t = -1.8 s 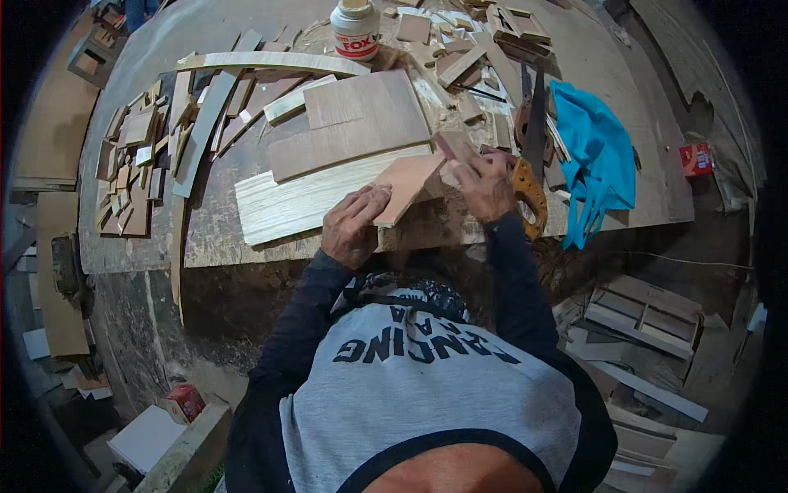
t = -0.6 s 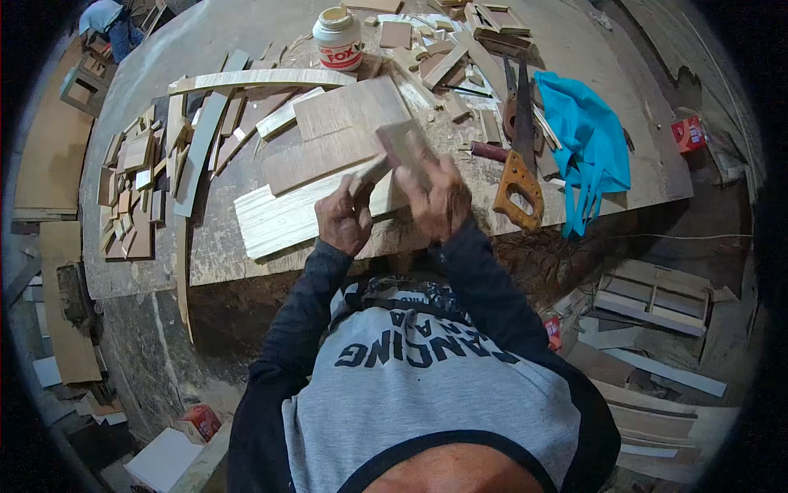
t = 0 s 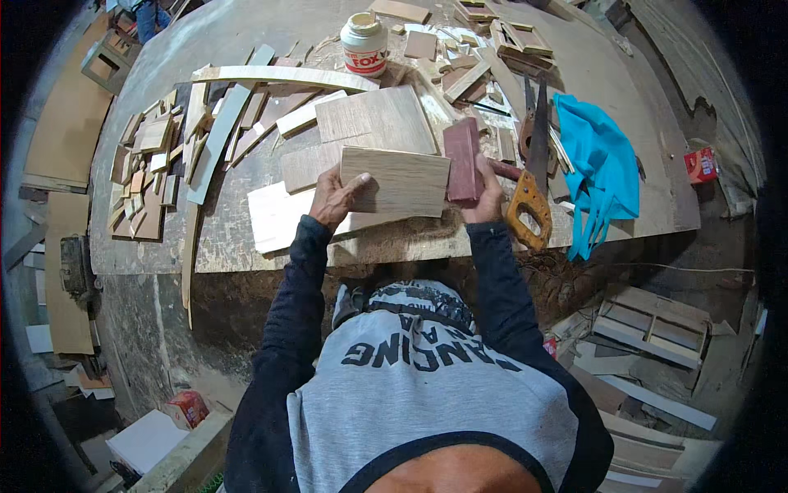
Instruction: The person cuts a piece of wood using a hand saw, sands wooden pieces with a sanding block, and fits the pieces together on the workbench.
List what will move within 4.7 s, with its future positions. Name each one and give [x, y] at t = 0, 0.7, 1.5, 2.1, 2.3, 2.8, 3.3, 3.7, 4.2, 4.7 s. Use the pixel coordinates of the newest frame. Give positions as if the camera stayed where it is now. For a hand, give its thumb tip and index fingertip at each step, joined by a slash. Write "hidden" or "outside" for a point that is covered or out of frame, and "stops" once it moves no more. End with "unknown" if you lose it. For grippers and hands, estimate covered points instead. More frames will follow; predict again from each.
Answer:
reddish rectangular plywood panel: [394, 182] [391, 179] [343, 191] [338, 201] [356, 197] [389, 155] [438, 126] stops
sanding block with maroon sandpaper: [463, 161] [437, 183] [397, 157] [381, 162] [410, 154] [465, 166] [523, 205] [517, 196] [513, 155] [432, 143]
thick pale plywood strip: [467, 81] [467, 81] [467, 81] [467, 81] [467, 81] [467, 81] [467, 81] [463, 75] [443, 92] [421, 125]
left hand: [366, 173]/[365, 169] [387, 217]/[384, 163] [340, 207]/[339, 186] [338, 215]/[332, 199] [340, 218]/[338, 198] [361, 160]/[362, 161] [385, 126]/[367, 111] [446, 85]/[441, 70] [430, 99]/[432, 103] [400, 140]/[416, 136]
right hand: [484, 159]/[467, 148] [468, 190]/[437, 170] [386, 179]/[395, 144] [373, 191]/[380, 161] [401, 173]/[412, 144] [481, 165]/[462, 155] [536, 205]/[513, 198] [527, 197]/[512, 183] [513, 160]/[516, 137] [423, 157]/[441, 114]

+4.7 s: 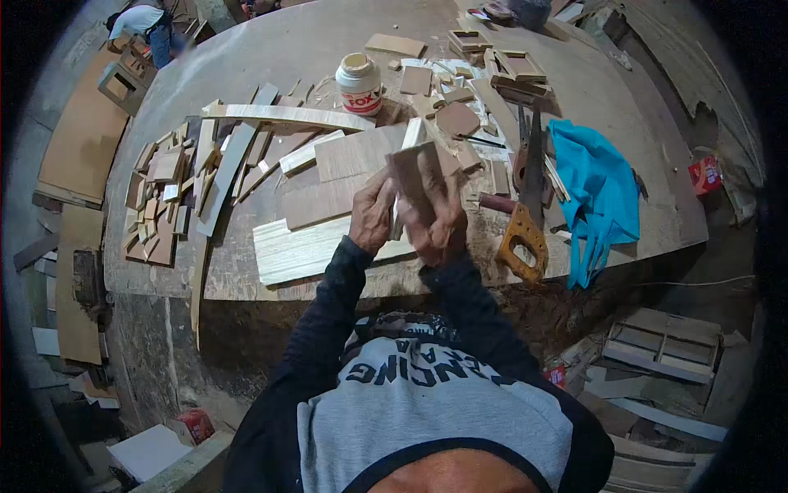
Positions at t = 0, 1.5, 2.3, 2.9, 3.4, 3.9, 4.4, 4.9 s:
sanding block with maroon sandpaper: [416, 182] [426, 169] [425, 205] [377, 220] [378, 227] [409, 189] [427, 195] [413, 204]
thick pale plywood strip: [404, 166] [409, 199] [392, 205] [386, 205] [377, 176] [407, 206] [396, 197] [411, 188]
left hand: [387, 180]/[404, 174] [398, 228]/[395, 191] [388, 205]/[392, 184] [384, 202]/[401, 205] [376, 176]/[390, 178] [389, 187]/[400, 196] [391, 191]/[402, 187] [398, 197]/[415, 204]
right hand: [408, 196]/[425, 153] [425, 176]/[429, 155] [433, 204]/[440, 171] [395, 225]/[405, 179] [398, 234]/[407, 189] [417, 199]/[428, 161] [433, 198]/[444, 165] [411, 215]/[434, 175]

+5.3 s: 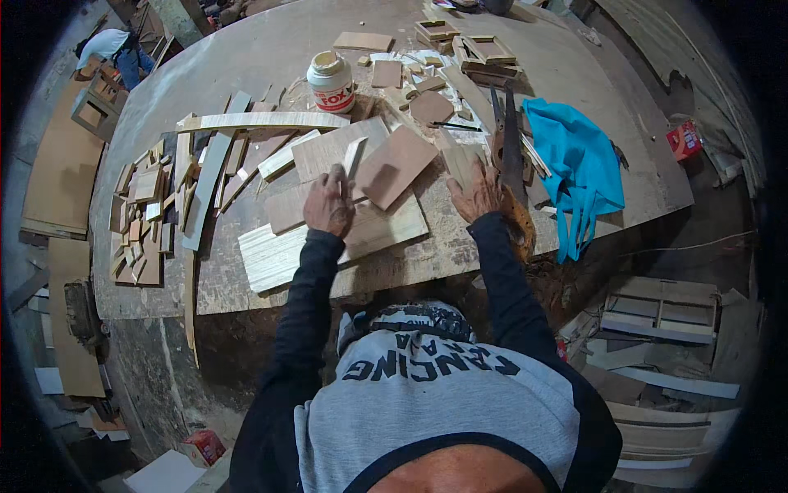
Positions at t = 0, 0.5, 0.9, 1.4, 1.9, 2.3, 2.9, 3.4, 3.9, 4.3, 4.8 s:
reddish rectangular plywood panel: [395, 166] [397, 160] [391, 161] [372, 209] [377, 216] [375, 212] [380, 213] [385, 213] [383, 218] [371, 230] [373, 235]
thick pale plywood strip: [347, 169] [319, 182] stops
small pale wood block: hidden hidden hidden hidden hidden hidden hidden [414, 81] [399, 157] [380, 207] [357, 210]
left hand: [348, 185]/[343, 171] [361, 195]/[339, 177] [363, 199]/[330, 184] [344, 226]/[326, 216] [345, 216]/[330, 212] [343, 214]/[329, 211] [346, 220]/[325, 215] [347, 222]/[331, 209] [350, 220]/[336, 205] [355, 230]/[320, 209] [355, 234]/[314, 215]
right hand: [452, 183]/[476, 156] [432, 165]/[445, 137] [427, 171]/[424, 154] [416, 203]/[418, 205] [411, 199]/[413, 202] [413, 134]/[412, 127] [388, 107]/[394, 94] [407, 88]/[408, 75] [403, 158]/[402, 151] [385, 211]/[383, 201] [366, 216]/[360, 202]

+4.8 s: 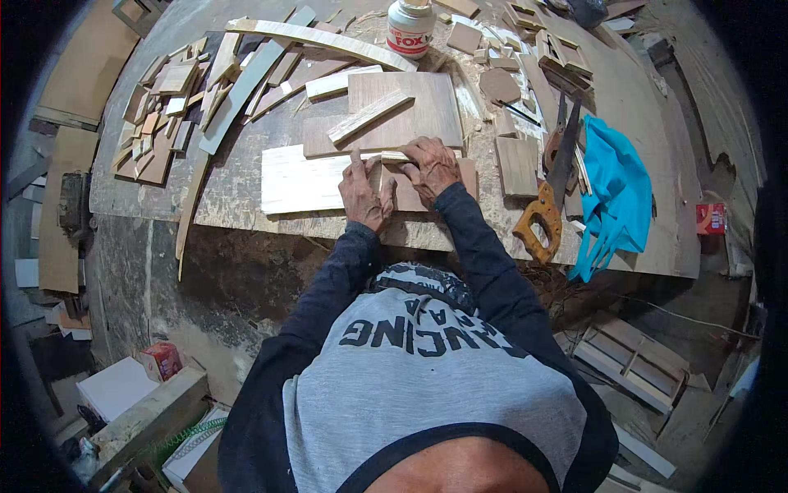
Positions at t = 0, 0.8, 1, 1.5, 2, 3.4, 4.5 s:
reddish rectangular plywood panel: [419, 187] [412, 186] [412, 186] [412, 186] [413, 182] [451, 170] [435, 193]
thick pale plywood strip: [371, 116] [371, 116] [371, 116] [371, 116] [371, 116] [372, 107] [424, 147]
small pale wood block: [399, 158] [401, 155] [412, 154] [409, 155] [387, 166] [405, 106] [405, 106]
left hand: [390, 182]/[355, 149] [393, 174]/[376, 141] [387, 163]/[398, 139] [395, 165]/[397, 145] [386, 169]/[378, 159] [381, 113]/[367, 91] [408, 170]/[401, 161]
right hand: [407, 167]/[405, 151] [415, 165]/[406, 147] [424, 167]/[423, 135] [426, 171]/[428, 151] [424, 168]/[427, 152] [435, 188]/[465, 156] [422, 209]/[439, 171]

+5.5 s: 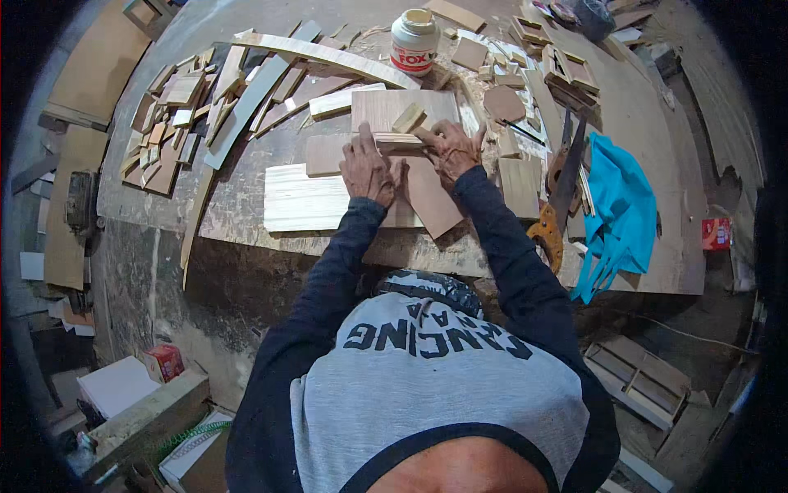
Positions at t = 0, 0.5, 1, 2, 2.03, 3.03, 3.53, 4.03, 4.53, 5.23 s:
reddish rectangular plywood panel: [430, 197] [425, 192] [419, 182] [425, 168] [425, 168] [425, 168] [425, 168] [425, 168] [425, 168] [431, 173]
thick pale plywood strip: [396, 143] [425, 144] [456, 154] [447, 171] [447, 171] [443, 133] [436, 160] [418, 155] [408, 143] [402, 146]
left hand: [398, 159]/[360, 121] [410, 178]/[372, 149] [398, 168]/[384, 137] [437, 147]/[432, 110] [438, 146]/[433, 109] [445, 151]/[444, 124] [420, 129]/[421, 112] [395, 121]/[400, 120] [369, 143]/[369, 122] [411, 154]/[427, 139]
right hand: [429, 151]/[416, 135] [440, 157]/[436, 138] [466, 152]/[457, 139] [457, 166]/[435, 164] [456, 166]/[435, 163] [451, 137]/[450, 122] [451, 160]/[435, 160] [437, 173]/[433, 167] [444, 160]/[447, 132] [441, 197]/[454, 176]

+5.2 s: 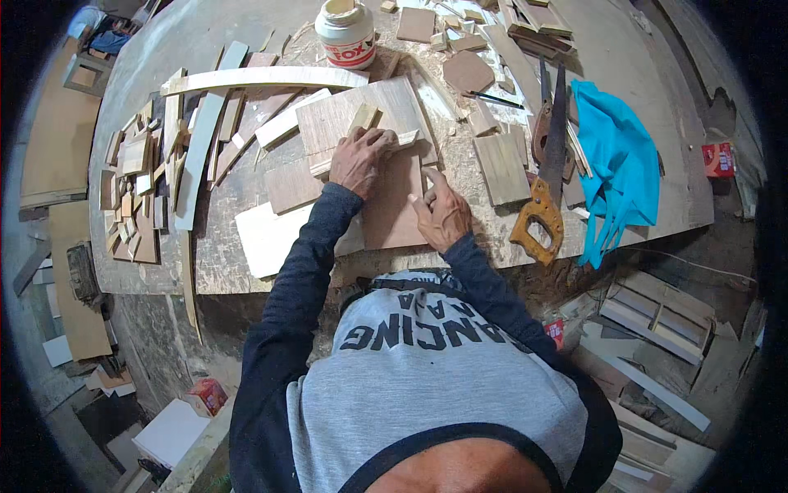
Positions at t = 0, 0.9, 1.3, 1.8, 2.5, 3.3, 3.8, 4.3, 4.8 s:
reddish rectangular plywood panel: [393, 201] [406, 194] [404, 195] [404, 194] [402, 194] [408, 181] [415, 185] [421, 186] [421, 182]
left hand: [376, 157]/[389, 137] [386, 142]/[395, 129] [384, 148]/[396, 127] [387, 145]/[399, 125] [386, 142]/[397, 126] [382, 143]/[382, 127] [384, 140]/[382, 134] [380, 144]/[381, 129] [377, 143]/[381, 130]
right hand: [419, 197]/[428, 171] [429, 191]/[428, 167] [430, 190]/[430, 170] [430, 191]/[428, 166] [431, 204]/[440, 174] [414, 232]/[426, 169] [430, 222]/[438, 176] [473, 202]/[484, 211] [460, 198]/[476, 189]

